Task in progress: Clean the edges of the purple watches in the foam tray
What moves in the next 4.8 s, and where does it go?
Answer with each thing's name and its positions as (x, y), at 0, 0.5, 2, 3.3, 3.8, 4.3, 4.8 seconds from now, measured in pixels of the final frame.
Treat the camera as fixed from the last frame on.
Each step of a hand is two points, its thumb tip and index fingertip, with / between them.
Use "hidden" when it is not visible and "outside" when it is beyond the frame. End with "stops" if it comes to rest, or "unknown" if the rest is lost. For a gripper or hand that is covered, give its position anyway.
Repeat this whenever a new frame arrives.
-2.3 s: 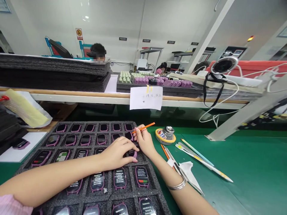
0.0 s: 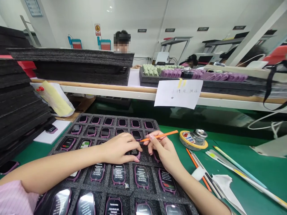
orange plastic stick: (159, 136) (157, 137) (155, 140) (136, 136) (133, 137) (115, 129) (115, 131)
left hand: (140, 162)/(141, 153) (138, 162)/(141, 146) (119, 157)/(121, 149) (119, 159)/(119, 144) (118, 161)/(118, 144) (101, 159)/(104, 151) (100, 155)/(103, 146)
right hand: (149, 133)/(148, 138) (146, 137)/(147, 142) (142, 139)/(147, 145) (124, 137)/(127, 141) (121, 139)/(125, 143) (101, 130)/(108, 133) (103, 132)/(109, 135)

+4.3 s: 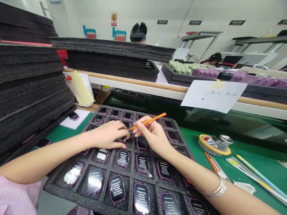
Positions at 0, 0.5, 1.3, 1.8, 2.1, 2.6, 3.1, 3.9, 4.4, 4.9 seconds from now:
orange plastic stick: (148, 121) (142, 124) (140, 125) (140, 124) (139, 124) (131, 120) (122, 120) (120, 122) stops
left hand: (126, 147)/(128, 140) (125, 144)/(126, 137) (123, 142)/(126, 130) (124, 141)/(126, 131) (124, 143)/(126, 131) (114, 138)/(112, 135) (109, 139)/(109, 134) (108, 139)/(105, 128) (109, 141)/(109, 130) (98, 137)/(96, 135)
right hand: (136, 120)/(137, 125) (132, 123)/(134, 126) (129, 124)/(132, 128) (129, 124)/(132, 128) (129, 125)/(132, 129) (120, 122)/(123, 123) (111, 120)/(116, 124) (108, 123)/(114, 127) (108, 123)/(113, 127) (107, 122)/(109, 125)

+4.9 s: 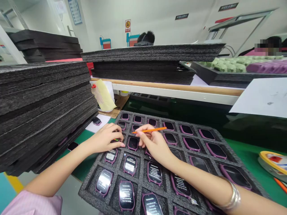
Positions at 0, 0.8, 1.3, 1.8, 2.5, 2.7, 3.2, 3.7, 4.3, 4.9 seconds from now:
orange plastic stick: (150, 130) (131, 126) (130, 128) (133, 131) (128, 143) (131, 142) (157, 151) (155, 156) (154, 161) (153, 161)
left hand: (125, 145)/(122, 142) (118, 144)/(119, 136) (118, 142)/(117, 131) (117, 168)/(116, 160) (112, 166)/(110, 148) (116, 167)/(113, 150) (138, 190)/(136, 171) (132, 181)/(132, 162) (132, 178)/(129, 157) (132, 178)/(127, 160)
right hand: (136, 130)/(137, 133) (121, 127)/(124, 128) (120, 129)/(124, 131) (120, 133)/(124, 136) (114, 148)/(117, 149) (119, 147)/(121, 148) (141, 150)/(144, 152) (138, 157)/(142, 159) (141, 161)/(143, 165) (140, 161)/(143, 164)

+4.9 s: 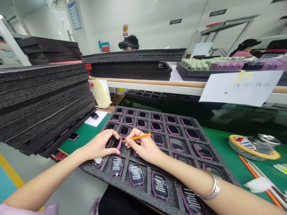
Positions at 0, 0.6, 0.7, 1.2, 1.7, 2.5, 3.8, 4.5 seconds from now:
orange plastic stick: (137, 138) (135, 136) (135, 136) (147, 155) (179, 193) (173, 114) (164, 124) (198, 126)
black foam compartment tray: (165, 153) (165, 153) (165, 153) (165, 153) (150, 143) (155, 133) stops
purple smartwatch: (117, 143) (116, 143) (117, 142) (131, 128) stops
purple smartwatch: (140, 150) (140, 150) (140, 150) (140, 150) (140, 150) (147, 135) (144, 133) hidden
purple smartwatch: (160, 154) (160, 154) (160, 154) (160, 154) (160, 154) (160, 154) hidden (163, 139)
right hand: (126, 138)/(129, 141) (125, 137)/(129, 139) (125, 137)/(129, 138) (137, 151)/(134, 152) (175, 194)/(158, 168) (160, 112)/(152, 118) (150, 124)/(154, 128) (183, 122)/(179, 128)

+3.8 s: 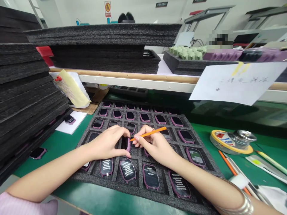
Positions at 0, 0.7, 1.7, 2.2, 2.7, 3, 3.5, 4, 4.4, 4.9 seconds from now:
orange plastic stick: (148, 134) (187, 136) (183, 144) (224, 144) (212, 146) (207, 147) (266, 154) (252, 151) (243, 152) (236, 151)
purple smartwatch: hidden (148, 150) (147, 147) hidden hidden hidden hidden (146, 143) stops
purple smartwatch: (171, 173) (171, 173) (170, 158) (170, 151) (170, 152) (169, 150) hidden hidden hidden hidden
purple smartwatch: (196, 157) (196, 157) (196, 157) (196, 157) (196, 157) (196, 157) (196, 157) (186, 154) (188, 152) (190, 150)
left hand: (131, 157)/(128, 139) (158, 163)/(154, 149) (154, 159)/(154, 143) (183, 168)/(178, 153) (178, 163)/(176, 149) (176, 162)/(174, 145) (200, 167)/(196, 151) (203, 167)/(201, 154) (201, 166)/(201, 148) (202, 167)/(203, 146)
right hand: (132, 136)/(137, 139) (170, 133)/(165, 136) (168, 141)/(168, 143) (203, 138)/(195, 139) (192, 142)/(188, 149) (188, 143)/(185, 150) (235, 142)/(223, 142) (236, 144)/(218, 145) (226, 145)/(212, 149) (220, 144)/(212, 152)

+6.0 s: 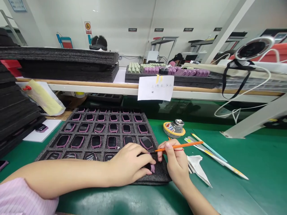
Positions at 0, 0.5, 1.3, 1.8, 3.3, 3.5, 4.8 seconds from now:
orange plastic stick: (178, 146) (173, 148) (172, 148) (170, 147) (150, 154) (150, 154) (122, 145)
purple smartwatch: hidden hidden hidden (136, 166) (129, 166) (128, 165) hidden
left hand: (152, 172)/(153, 163) (150, 172)/(151, 156) (151, 173)/(151, 155) (139, 170)/(136, 165) (129, 174)/(129, 162) (127, 174)/(124, 159) (110, 177)/(108, 159)
right hand: (167, 140)/(162, 148) (160, 146)/(158, 156) (159, 145)/(158, 155) (158, 144)/(159, 155) (135, 152)/(140, 160) (135, 152)/(140, 159) (110, 146)/(115, 153)

